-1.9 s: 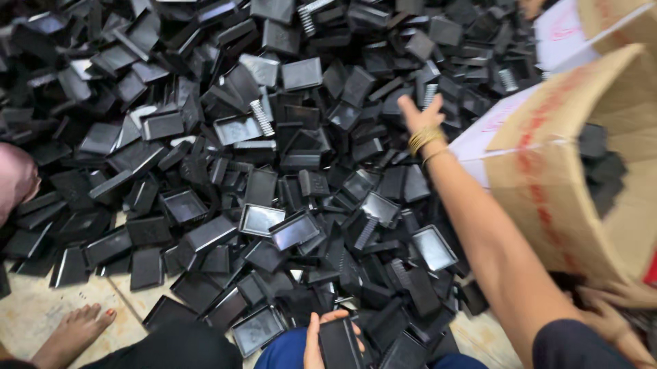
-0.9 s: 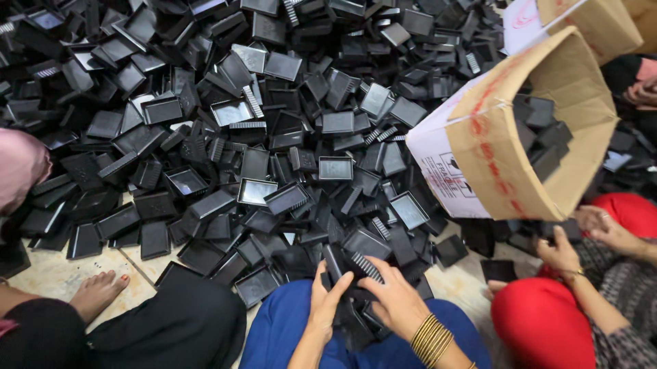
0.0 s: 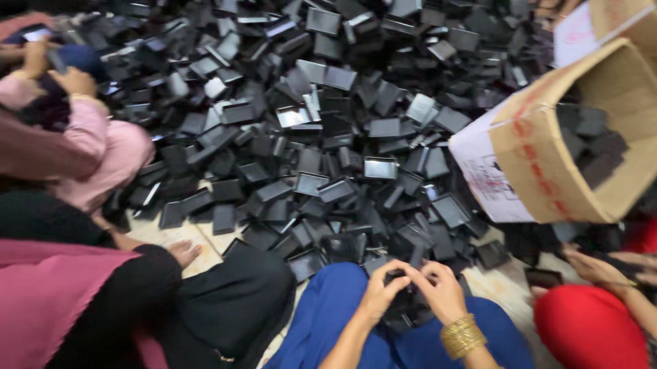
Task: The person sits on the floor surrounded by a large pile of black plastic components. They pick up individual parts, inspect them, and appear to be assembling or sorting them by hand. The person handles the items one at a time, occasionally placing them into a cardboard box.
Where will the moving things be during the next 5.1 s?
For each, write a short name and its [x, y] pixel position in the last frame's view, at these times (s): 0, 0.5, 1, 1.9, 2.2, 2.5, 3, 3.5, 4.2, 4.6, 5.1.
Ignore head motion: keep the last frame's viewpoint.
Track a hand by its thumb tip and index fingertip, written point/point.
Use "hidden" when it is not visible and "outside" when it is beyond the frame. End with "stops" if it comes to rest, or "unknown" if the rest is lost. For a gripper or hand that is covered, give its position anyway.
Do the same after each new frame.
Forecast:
black plastic case lid: [396, 281] [392, 279] [399, 300] [596, 113] [596, 113] hidden hidden hidden hidden hidden hidden
ribbed black plastic case half: [404, 281] [396, 281] [400, 298] [596, 113] [596, 113] hidden hidden hidden hidden hidden hidden
black plastic case lid: hidden hidden hidden hidden hidden hidden [437, 163] [471, 335] [454, 301] [410, 287] [405, 292]
ribbed black plastic case half: hidden hidden hidden hidden hidden hidden hidden [417, 239] [392, 296] [405, 291] [402, 294]
left hand: [404, 274]/[410, 271] [378, 256]/[391, 256] [373, 259]/[379, 279] [345, 253]/[367, 254] [351, 259]/[372, 264] [347, 265]/[369, 269] [359, 257]/[372, 262] [404, 260]/[414, 247] [385, 272]/[394, 279] [402, 276]/[404, 266] [396, 270]/[407, 262]
right hand: [411, 273]/[422, 273] [386, 299]/[399, 261] [390, 314]/[391, 286] [546, 149]/[527, 150] [412, 157]/[412, 137] [420, 86]/[422, 76] [448, 168]/[452, 167] [493, 342]/[483, 321] [451, 322]/[455, 299] [411, 301]/[418, 274] [402, 308]/[415, 276]

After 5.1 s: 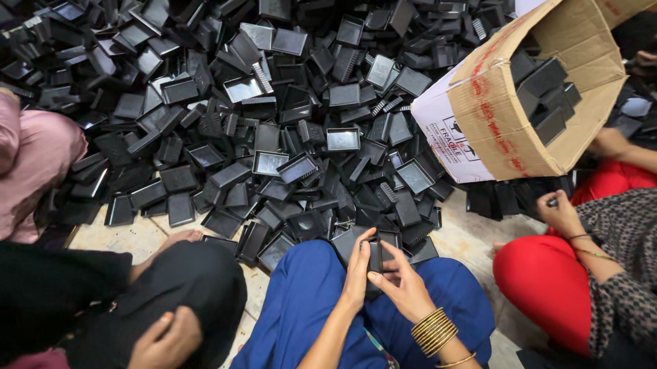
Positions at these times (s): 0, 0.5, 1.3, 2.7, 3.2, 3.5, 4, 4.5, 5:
black plastic case lid: [375, 261] [379, 260] [404, 225] hidden [573, 102] stops
ribbed black plastic case half: [372, 263] [377, 260] [404, 225] hidden [573, 102] stops
black plastic case: hidden hidden hidden [346, 193] [371, 234] [369, 245] [363, 246] [350, 265] [530, 102]
left hand: [363, 242]/[374, 232] [359, 243]/[375, 230] [325, 235]/[350, 235] [319, 219]/[349, 215] [360, 237]/[353, 214] [357, 232]/[364, 214] [346, 232]/[357, 214] [317, 229]/[338, 252] [316, 228]/[337, 224]
right hand: [372, 278]/[384, 245] [373, 280]/[387, 238] [419, 248]/[423, 231] [364, 204]/[349, 179] [367, 259]/[379, 246] [373, 253]/[386, 234] [361, 268]/[372, 230] [358, 284]/[359, 260] [517, 138]/[530, 136]

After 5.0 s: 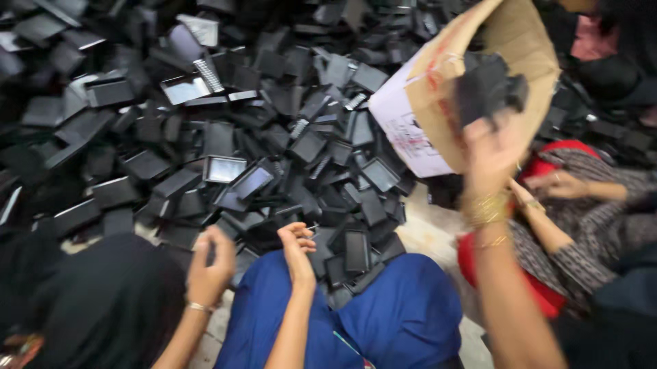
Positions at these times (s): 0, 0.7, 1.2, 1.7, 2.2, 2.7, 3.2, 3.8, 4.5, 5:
black plastic case: hidden [281, 93] [320, 168] [324, 238] [327, 241] [322, 244] [322, 244] [321, 263] hidden hidden
left hand: [280, 234]/[302, 226] [302, 234]/[316, 237] [288, 228]/[304, 218] [297, 222]/[333, 219] [301, 221]/[323, 212] [299, 222]/[320, 212] [300, 224]/[317, 212] [281, 229]/[306, 253] [293, 228]/[316, 230] [304, 235]/[318, 240]
right hand: [471, 129]/[482, 127] [263, 96]/[288, 71] [321, 186]/[320, 173] [336, 240]/[342, 226] [322, 255]/[338, 218] [321, 255]/[331, 220] [319, 259]/[326, 222] [324, 275]/[325, 256] [430, 91]/[459, 61] [307, 110]/[320, 72]

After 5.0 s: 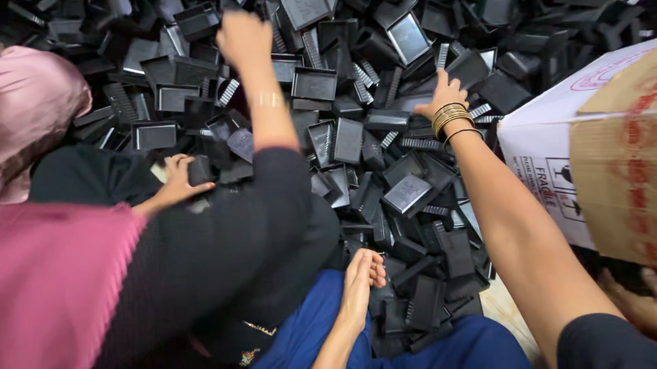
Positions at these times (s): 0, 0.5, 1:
black plastic case: [421, 100] [401, 216] [406, 309]
left hand: [366, 253]/[380, 263] [360, 243]/[379, 238] [384, 252]/[390, 247]
right hand: [409, 106]/[440, 63] [421, 233]/[418, 204] [433, 327]/[425, 305]

